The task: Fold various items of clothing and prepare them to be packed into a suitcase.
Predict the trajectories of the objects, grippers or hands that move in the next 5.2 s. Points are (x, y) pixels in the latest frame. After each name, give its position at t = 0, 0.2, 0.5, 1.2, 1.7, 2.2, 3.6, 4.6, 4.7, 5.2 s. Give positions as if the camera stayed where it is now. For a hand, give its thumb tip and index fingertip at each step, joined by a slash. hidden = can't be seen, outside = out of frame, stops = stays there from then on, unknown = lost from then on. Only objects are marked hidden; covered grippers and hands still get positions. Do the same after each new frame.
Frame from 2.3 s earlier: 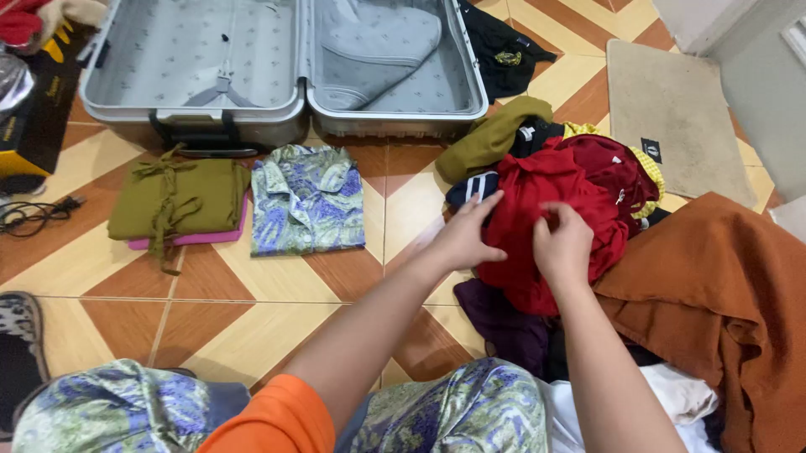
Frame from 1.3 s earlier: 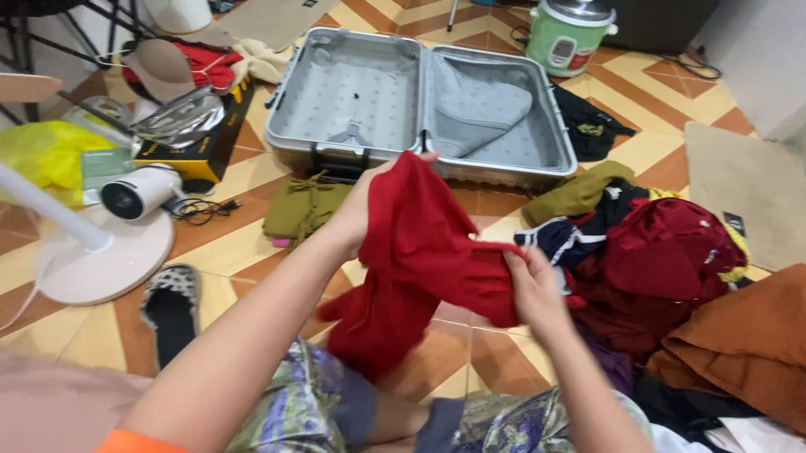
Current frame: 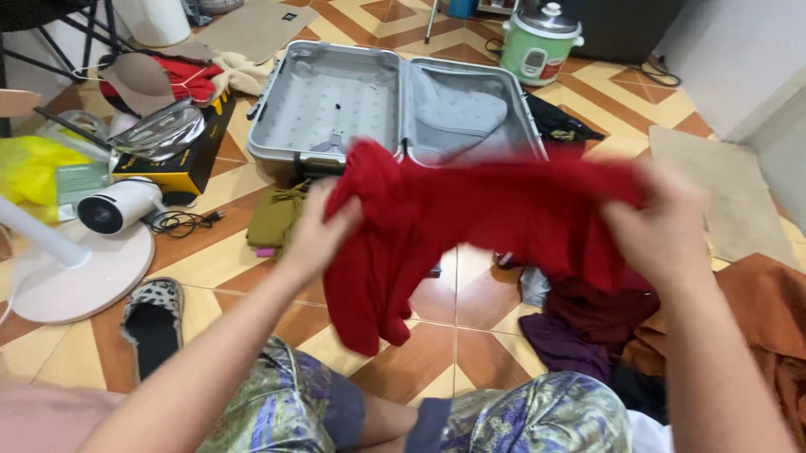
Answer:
red dress: (441, 220) (425, 269) (464, 227) (519, 209) (466, 219) (395, 211) (401, 307) (374, 303) (381, 303) (384, 298)
left hand: (374, 246)/(372, 211) (350, 266)/(364, 240) (336, 211)/(346, 199) (479, 224)/(484, 217) (460, 138)/(446, 136) (369, 137)/(359, 146) (456, 244)/(453, 237) (438, 236)/(436, 244) (419, 220)/(417, 228) (434, 227)/(449, 207)
right hand: (610, 201)/(604, 165) (598, 234)/(586, 205) (673, 205)/(663, 203) (563, 136)/(552, 120) (650, 131)/(685, 105) (694, 187)/(691, 194) (603, 150)/(590, 166) (465, 219)/(475, 245) (461, 219)/(469, 244) (460, 205)/(453, 216)

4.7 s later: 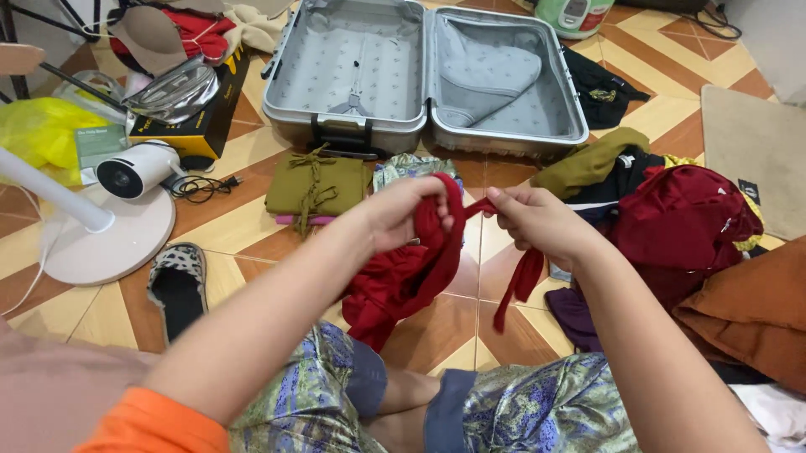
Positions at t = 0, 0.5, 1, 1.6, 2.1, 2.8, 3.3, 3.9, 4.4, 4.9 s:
red dress: (403, 277) (407, 272) (409, 272) (410, 280) (409, 277) (411, 277) (472, 214) (478, 226) (548, 230) (477, 256)
left hand: (446, 191)/(444, 199) (462, 198)/(479, 177) (482, 195)/(460, 198) (485, 221)/(459, 221) (516, 187)/(496, 181) (511, 126)/(505, 141) (427, 257)/(430, 228) (407, 236)/(419, 229) (548, 230)/(544, 199) (500, 122)/(497, 129)
right hand: (492, 190)/(498, 218) (492, 175)/(483, 187) (484, 190)/(479, 177) (448, 230)/(468, 171) (446, 216)/(479, 181) (454, 246)/(449, 255) (656, 38)/(632, 62) (803, 62)/(775, 69) (629, 87)/(607, 95) (567, 185)/(546, 169)

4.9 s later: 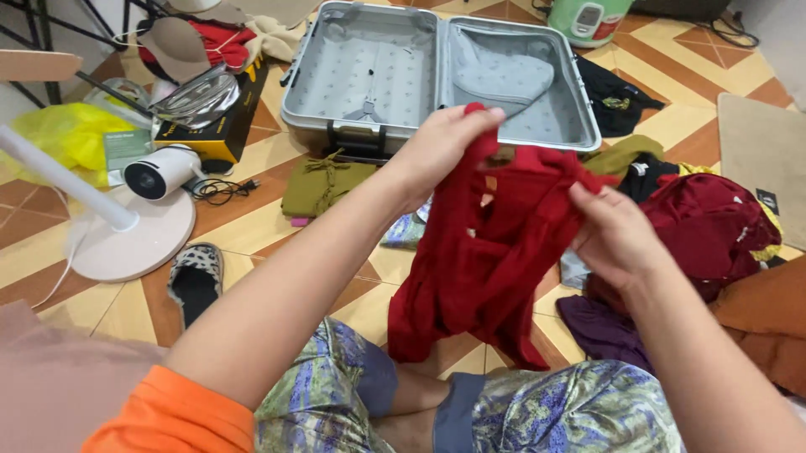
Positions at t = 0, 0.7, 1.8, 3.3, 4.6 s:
red dress: (485, 258) (495, 252) (491, 203) (589, 252) (598, 202)
left hand: (507, 130)/(505, 137) (389, 163)/(396, 156) (436, 115)/(450, 101) (533, 213)/(521, 210) (528, 160)/(483, 157)
right hand: (572, 192)/(553, 177) (592, 204)/(590, 176) (632, 145)/(644, 125) (643, 125)/(658, 127) (658, 44)/(637, 63)

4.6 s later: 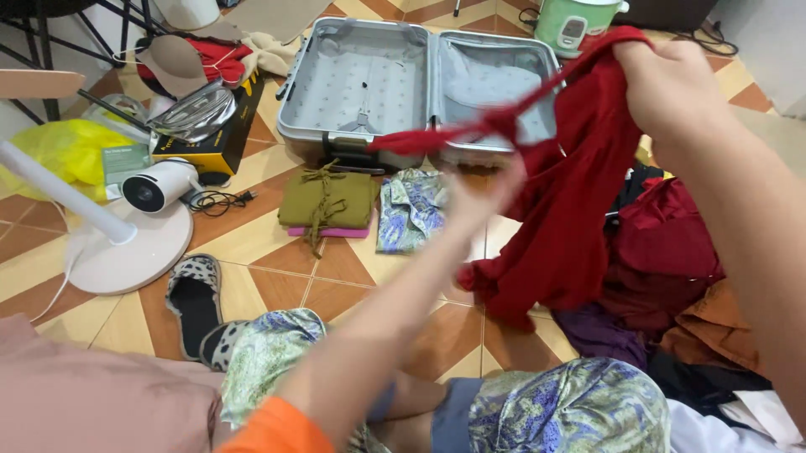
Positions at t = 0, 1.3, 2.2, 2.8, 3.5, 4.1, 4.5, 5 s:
red dress: (573, 195) (499, 169) (469, 183) (480, 80) (429, 254) (421, 248) (415, 238) (429, 266)
left hand: (505, 157)/(464, 157) (451, 24)/(460, 18) (417, 84)/(431, 60) (475, 142)/(484, 97) (321, 266)/(321, 273) (310, 252)/(294, 246) (298, 244)/(264, 221) (285, 302)/(293, 292)
right hand: (619, 43)/(601, 61) (623, 152)/(632, 143) (607, 117)/(597, 114) unknown

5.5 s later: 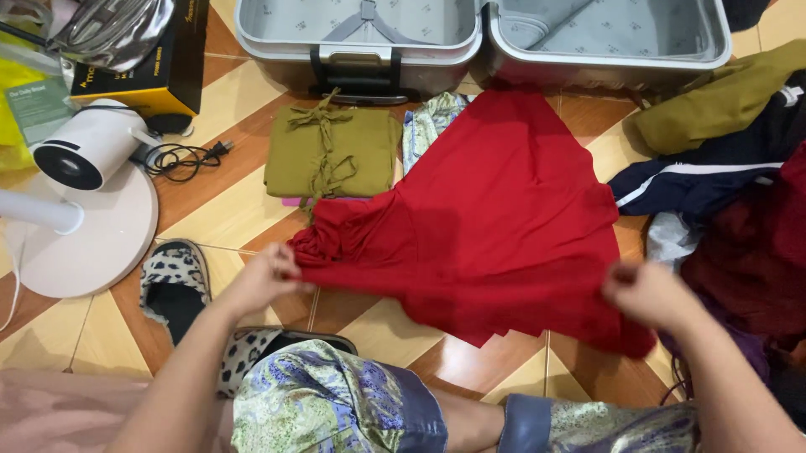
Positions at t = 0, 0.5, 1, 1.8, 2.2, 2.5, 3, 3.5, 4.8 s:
red dress: (485, 233) (491, 224) (487, 223) (572, 205) (572, 263) (543, 319) (597, 282) (790, 234) (734, 142)
left hand: (307, 295)/(303, 284) (347, 253)/(342, 242) (340, 268)/(346, 246) (265, 195)/(278, 168) (246, 93)/(291, 41) (495, 151)/(497, 130) (479, 245)/(467, 269) outside (513, 160)/(501, 106)
right hand: (610, 300)/(605, 290) (612, 262)/(607, 252) (590, 312)/(588, 295) outside unknown

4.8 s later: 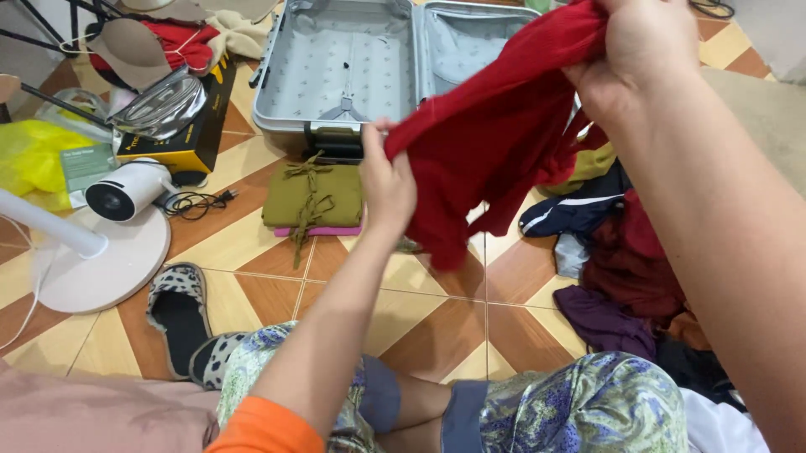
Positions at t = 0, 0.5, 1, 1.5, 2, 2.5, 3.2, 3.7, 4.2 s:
red dress: (491, 138) (465, 153) (343, 118) (417, 231) (437, 264) (439, 261) (438, 248) (430, 264) (422, 246)
left hand: (408, 150)/(399, 127) (327, 194)/(322, 172) (168, 148)/(180, 122) (341, 308)/(365, 301) (345, 344)/(361, 345) (413, 226)/(411, 220) (397, 305)/(396, 271) (345, 346)/(356, 331) (354, 271)/(350, 263)

